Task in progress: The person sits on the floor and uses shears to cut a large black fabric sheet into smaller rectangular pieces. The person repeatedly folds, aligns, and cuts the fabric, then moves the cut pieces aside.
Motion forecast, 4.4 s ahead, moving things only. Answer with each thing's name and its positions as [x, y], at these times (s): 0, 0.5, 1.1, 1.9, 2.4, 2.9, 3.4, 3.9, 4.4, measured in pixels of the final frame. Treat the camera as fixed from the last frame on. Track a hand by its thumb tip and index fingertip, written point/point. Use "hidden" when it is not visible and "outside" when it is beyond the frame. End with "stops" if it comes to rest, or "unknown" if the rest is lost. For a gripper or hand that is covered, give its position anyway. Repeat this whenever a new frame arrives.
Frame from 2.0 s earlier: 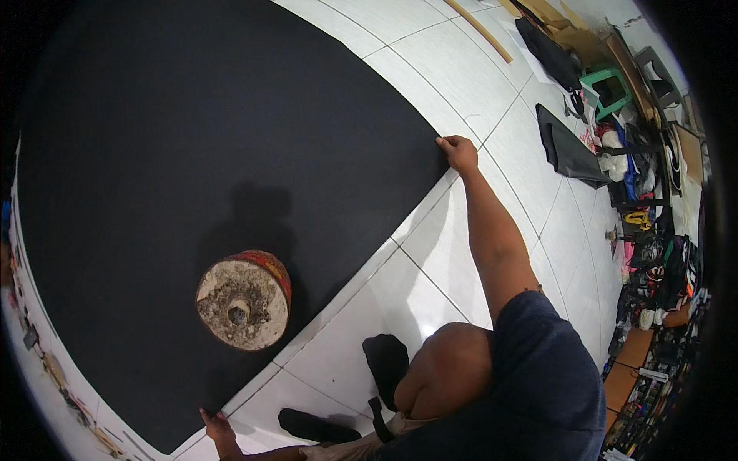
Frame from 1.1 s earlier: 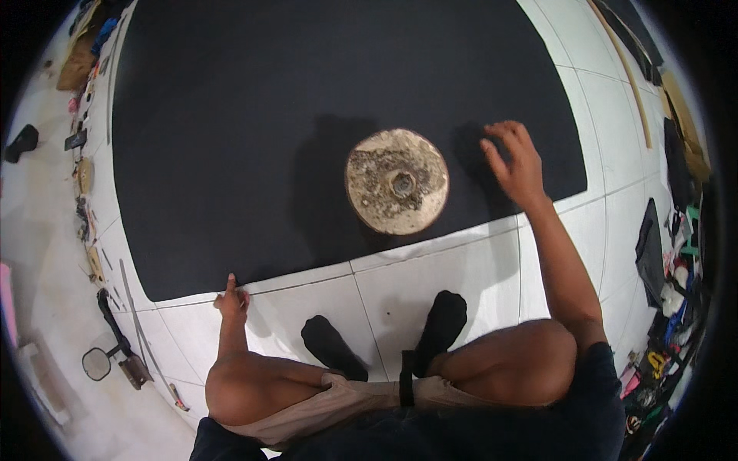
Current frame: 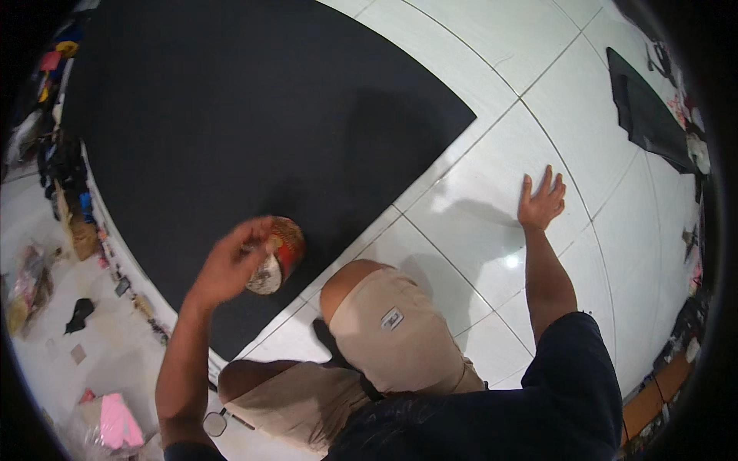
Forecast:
large black fabric sheet: [196, 92] [196, 92] [196, 92] [196, 92] [227, 45] [214, 53] [200, 66] [196, 74] [184, 74]
left hand: [271, 247]/[268, 222] [347, 128]/[332, 89] [359, 128]/[344, 94] [372, 125]/[372, 96] [414, 119]/[400, 107] [408, 90]/[396, 110] [412, 102]/[384, 110] [401, 107]/[392, 118] [403, 106]/[394, 116]
right hand: [526, 178]/[551, 167] [531, 180]/[543, 169] [627, 203]/[632, 199] [434, 117]/[451, 106] [430, 115]/[445, 98] [400, 138]/[412, 116] [408, 127]/[422, 126] [404, 133]/[419, 107] [426, 118]/[428, 115]

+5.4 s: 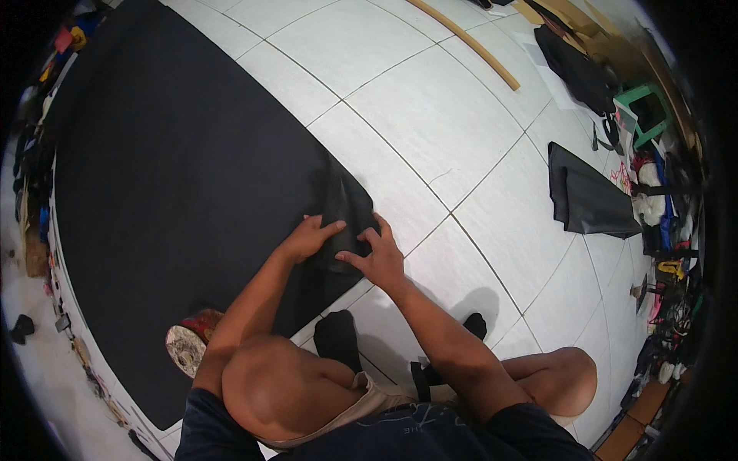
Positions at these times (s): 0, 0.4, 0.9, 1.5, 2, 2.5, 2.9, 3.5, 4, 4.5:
right hand: [349, 249]/[362, 234] [367, 236]/[377, 224] [355, 247]/[363, 240] [353, 246]/[361, 233] [354, 242]/[361, 239] [350, 247]/[361, 236] [347, 245]/[368, 225] [357, 237]/[367, 225] [365, 236]/[374, 222] [359, 241]/[363, 237]

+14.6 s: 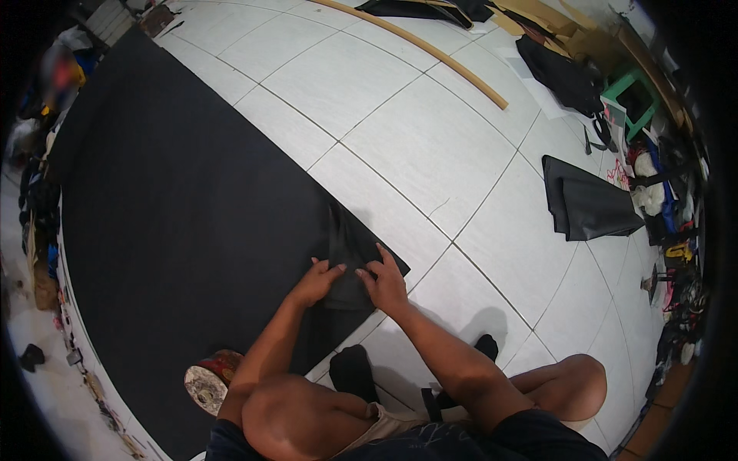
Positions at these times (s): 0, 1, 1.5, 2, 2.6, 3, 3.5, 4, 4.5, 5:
right hand: [358, 276]/[368, 261] [354, 283]/[366, 270] [354, 280]/[366, 264] [350, 283]/[359, 261] [354, 278]/[367, 254] [366, 270]/[376, 252] [360, 281]/[367, 264] [356, 285]/[364, 267] [352, 287]/[361, 257] [398, 246]/[402, 242]

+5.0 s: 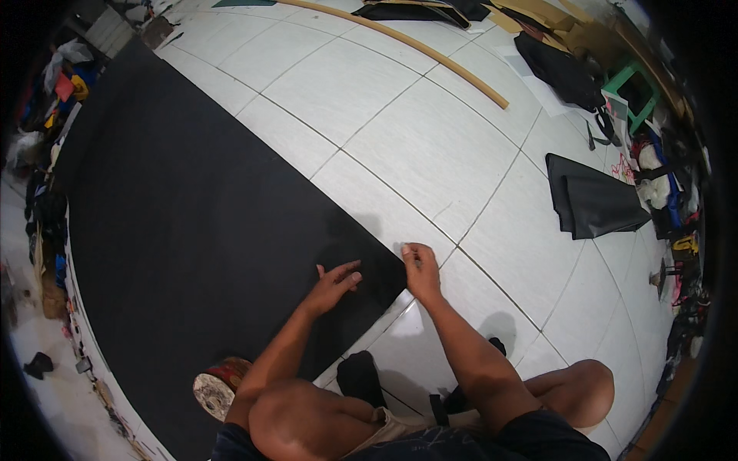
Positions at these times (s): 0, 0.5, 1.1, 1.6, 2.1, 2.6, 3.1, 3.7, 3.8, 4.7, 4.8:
large black fabric sheet: [161, 198] [142, 192] [142, 192] [142, 192] [142, 192] [142, 192] [142, 192] [142, 192] [142, 192] [142, 192] [127, 100]
left hand: [358, 275]/[355, 269] [363, 282]/[352, 253] [297, 438]/[290, 431] [92, 263]/[110, 282] [145, 101]/[152, 124] [121, 22]/[121, 32] [177, 13]/[182, 21] [136, 4]/[136, 11] outside/[154, 3] [179, 65]/[168, 74] [179, 70]/[167, 79]
right hand: [402, 251]/[406, 248] [448, 182]/[452, 179] [579, 310]/[582, 311] [550, 144]/[553, 164] outside outside outside outside outside [159, 58]/[163, 56] [158, 59]/[162, 56]

